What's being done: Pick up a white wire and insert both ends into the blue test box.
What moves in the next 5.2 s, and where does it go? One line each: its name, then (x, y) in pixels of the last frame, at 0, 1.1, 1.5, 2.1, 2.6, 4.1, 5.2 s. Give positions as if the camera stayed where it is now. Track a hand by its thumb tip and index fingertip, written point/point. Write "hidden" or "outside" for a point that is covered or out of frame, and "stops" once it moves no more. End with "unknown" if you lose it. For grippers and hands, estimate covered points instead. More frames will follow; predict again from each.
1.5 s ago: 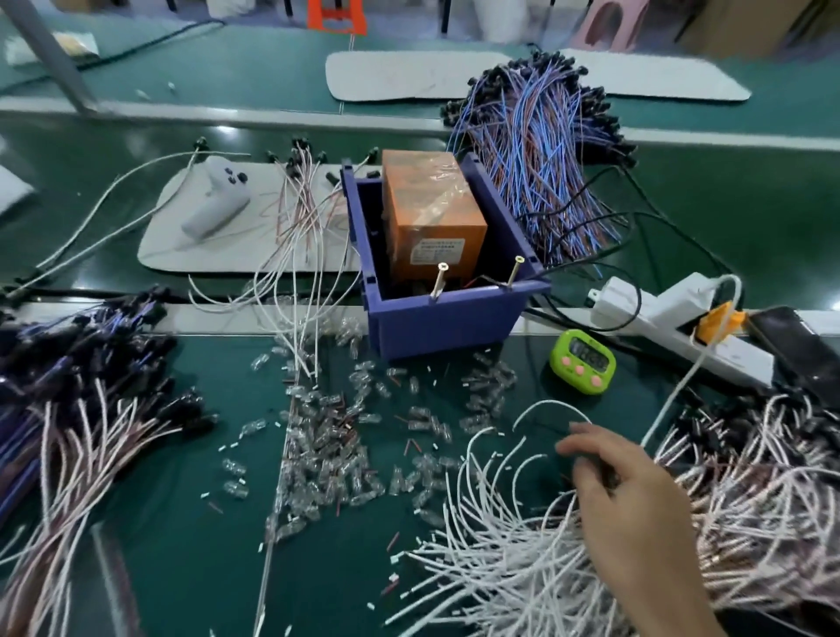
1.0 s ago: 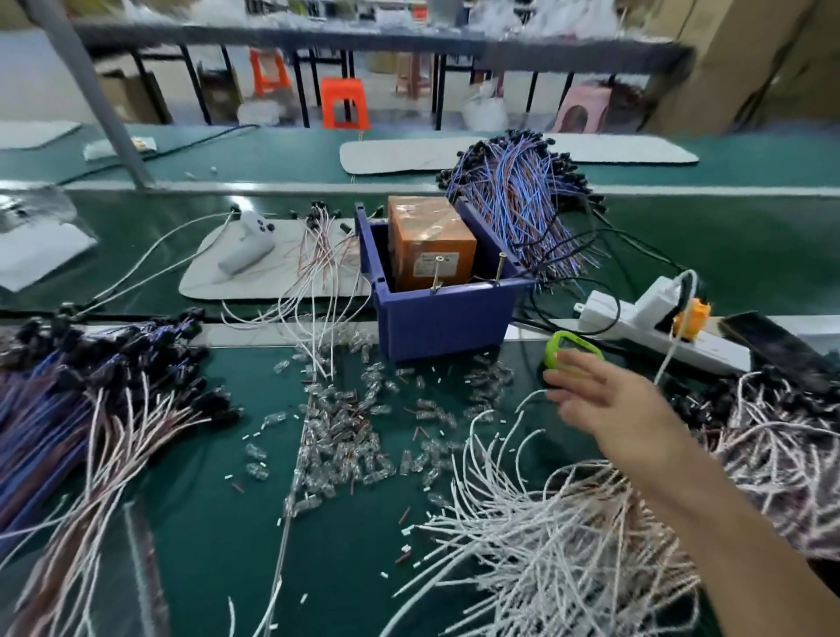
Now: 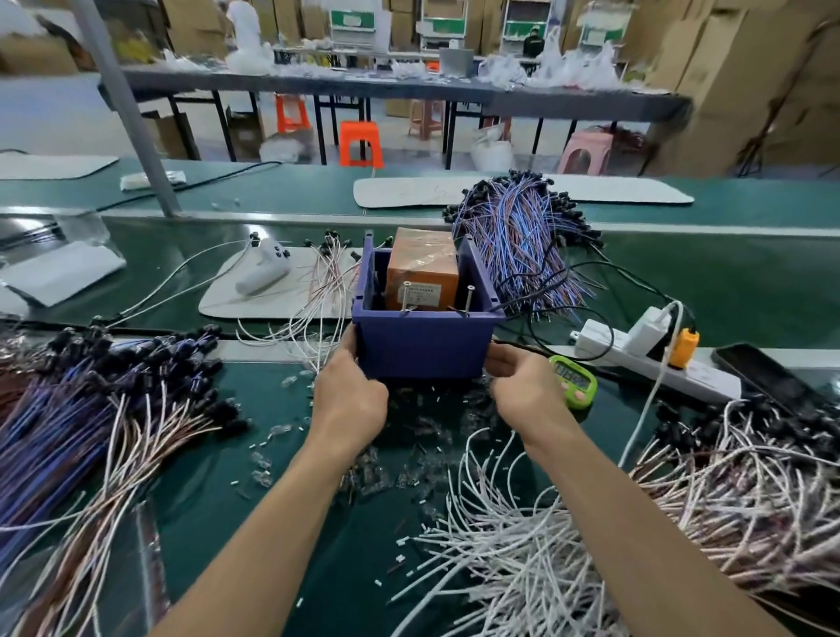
white wire with brown lead and black connector: hidden hidden hidden hidden (165, 425) (375, 397) (419, 416)
left hand: (359, 393)/(360, 321) (376, 441)/(364, 399) (326, 448)/(318, 389) (121, 471)/(113, 447) (156, 452)/(169, 416) (123, 374)/(127, 364) (368, 433)/(382, 411)
right hand: (502, 396)/(475, 353) (492, 415)/(462, 393) (409, 444)/(391, 427) (201, 404)/(167, 410) (200, 385)/(161, 385) (519, 421)/(499, 421) (476, 507)/(488, 549)

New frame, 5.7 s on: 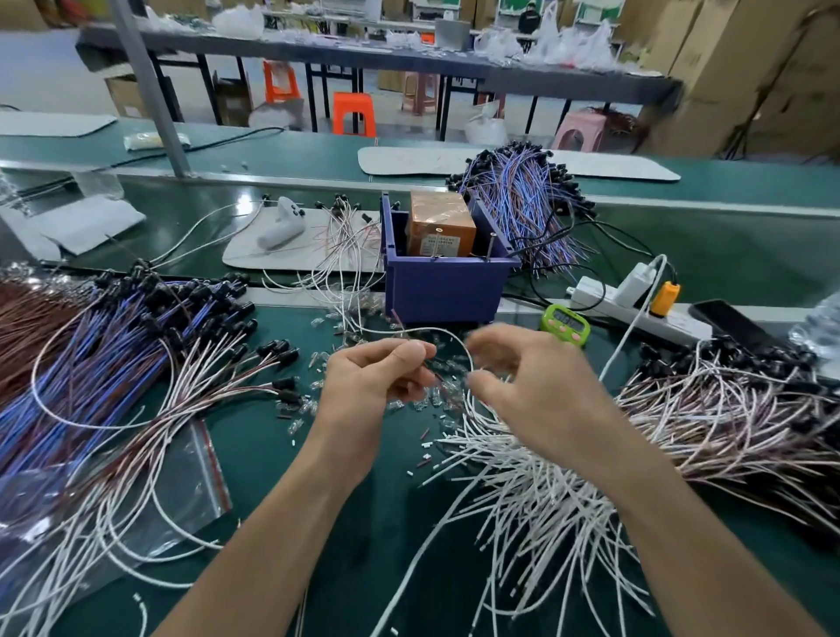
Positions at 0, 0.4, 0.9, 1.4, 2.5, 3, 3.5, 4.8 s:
white wire with brown lead and black connector: (440, 332) (422, 349) (486, 327) (484, 372) (418, 397) (442, 338) (463, 345) (478, 356)
left hand: (424, 348)/(435, 350) (402, 336)/(410, 335) (425, 342)/(418, 372) (401, 352)/(374, 372) (410, 270)/(419, 274) (355, 238)/(372, 224) (400, 249)/(393, 257) (421, 258)/(422, 267)
right hand: (467, 371)/(459, 347) (434, 359)/(435, 373) (509, 197)/(505, 216) (489, 254)/(490, 271) (456, 270)/(437, 293) (522, 249)/(514, 252) (523, 243)/(530, 248) (522, 246)/(531, 254)

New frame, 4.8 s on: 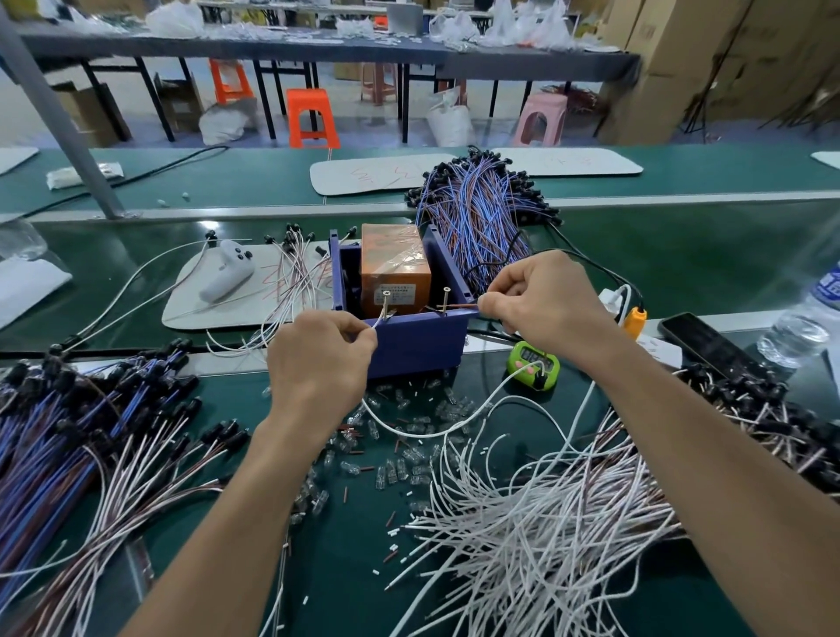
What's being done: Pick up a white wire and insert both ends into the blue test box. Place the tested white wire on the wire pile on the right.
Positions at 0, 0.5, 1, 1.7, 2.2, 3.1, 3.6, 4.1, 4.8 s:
white wire with brown lead and black connector: (440, 432) (446, 439) (344, 420) (427, 412) (431, 425) (624, 424) (673, 458) hidden hidden
pile of white wires with black connectors: (604, 493) (604, 493) (604, 493) (604, 493) (604, 493) (604, 493) (604, 493) (622, 481) (603, 485)
left hand: (371, 324)/(373, 333) (367, 328)/(370, 341) (229, 313)/(231, 324) (387, 416)/(413, 414) (356, 420)/(363, 415) (537, 455)/(550, 448) (601, 482)/(581, 463) (705, 482)/(638, 388) (683, 505)/(665, 429)
right hand: (478, 302)/(488, 313) (486, 309)/(495, 321) (443, 446)/(441, 458) (460, 409)/(442, 399) (497, 408)/(485, 414) (747, 376)/(730, 385) (780, 399)/(824, 378) (733, 415)/(688, 414) (677, 418)/(651, 421)

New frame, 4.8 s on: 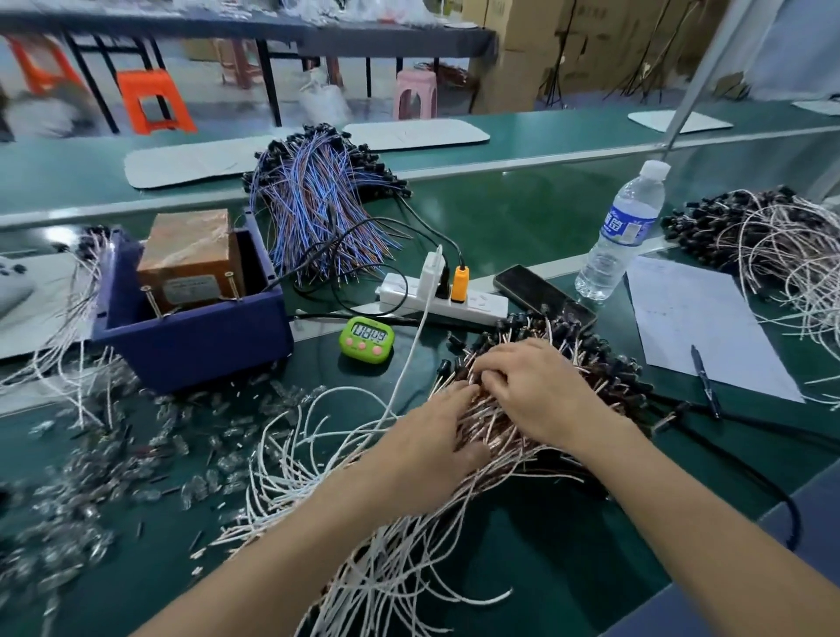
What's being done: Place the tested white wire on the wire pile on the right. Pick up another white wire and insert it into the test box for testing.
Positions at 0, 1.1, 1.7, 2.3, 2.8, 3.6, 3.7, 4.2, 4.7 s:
white wire with brown lead and black connector: hidden hidden outside outside outside (3, 372) outside (111, 411) (157, 417)
pile of white wires with black connectors: (459, 440) (437, 451) stops
left hand: (489, 444)/(478, 377) (164, 394)/(185, 392) outside outside outside outside outside (31, 447)/(27, 423) (63, 438)/(64, 426)
right hand: (486, 364)/(472, 372) (236, 394)/(184, 408) outside outside outside (88, 360)/(59, 383) (106, 378)/(82, 398) (193, 381)/(167, 403) (245, 377)/(222, 394)

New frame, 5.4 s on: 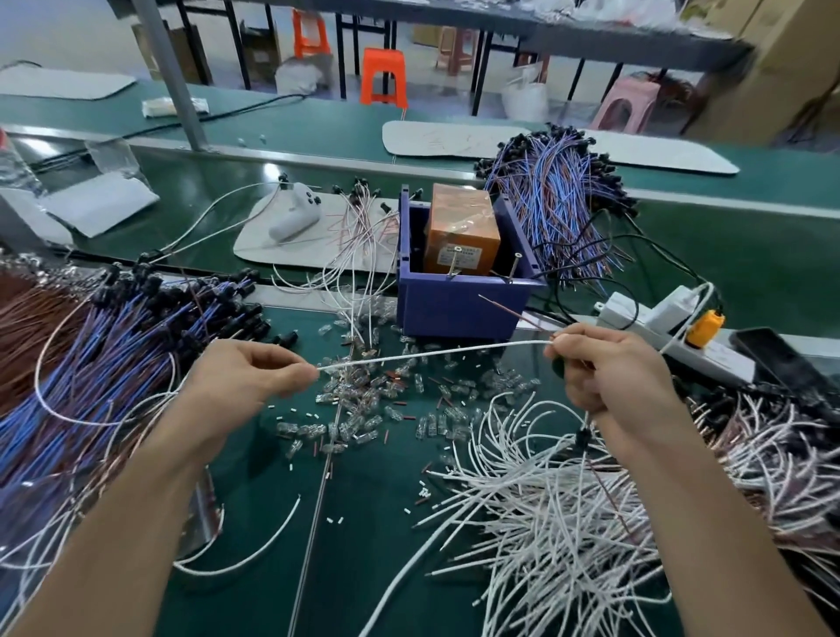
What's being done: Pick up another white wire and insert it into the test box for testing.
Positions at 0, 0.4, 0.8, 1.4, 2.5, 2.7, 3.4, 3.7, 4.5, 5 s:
white wire with brown lead and black connector: (440, 351) (440, 339) (514, 335) (461, 350) (434, 408) (449, 402) (489, 368) (493, 365) (486, 362) (493, 372)
left hand: (319, 377)/(312, 373) (286, 360)/(304, 348) (288, 350)/(295, 363) (364, 322)/(381, 323) (322, 301)/(343, 302) (337, 299)/(346, 307) (406, 273)/(406, 279) (404, 269)/(405, 277) (401, 269)/(401, 277) (392, 269)/(397, 275)
right hand: (552, 346)/(550, 357) (568, 339)/(562, 352) (627, 329)/(624, 342) (552, 353)/(548, 366) (577, 304)/(559, 288) (573, 286)/(566, 302) (586, 280)/(585, 295) (589, 282)/(590, 296) (571, 278)/(571, 291) (585, 314)/(591, 323)

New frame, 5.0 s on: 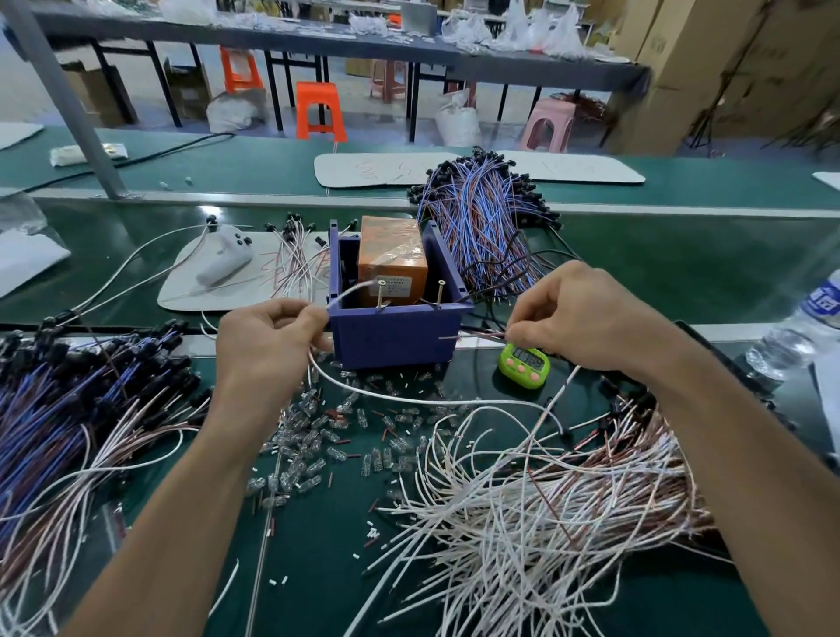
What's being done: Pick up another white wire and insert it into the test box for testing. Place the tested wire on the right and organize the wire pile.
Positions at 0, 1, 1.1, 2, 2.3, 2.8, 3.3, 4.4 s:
white wire with brown lead and black connector: (427, 402) (407, 408) (423, 406) (631, 460) hidden hidden hidden hidden
pile of white wires with black connectors: (584, 493) (584, 493) (584, 493) (584, 493) (597, 492) (595, 488) (592, 493) (599, 484)
left hand: (319, 310)/(323, 316) (393, 422)/(407, 442) (390, 420)/(404, 437) (578, 489)/(551, 464) (627, 503)/(603, 431) (598, 488)/(563, 447) (612, 481)/(591, 447) (592, 438)/(590, 401)
right hand: (506, 335)/(511, 344) (414, 406)/(415, 400) (457, 409)/(456, 406) (754, 444)/(722, 432) (690, 403)/(646, 403) (685, 368)/(662, 376) (659, 398)/(620, 395) (713, 386)/(686, 384)

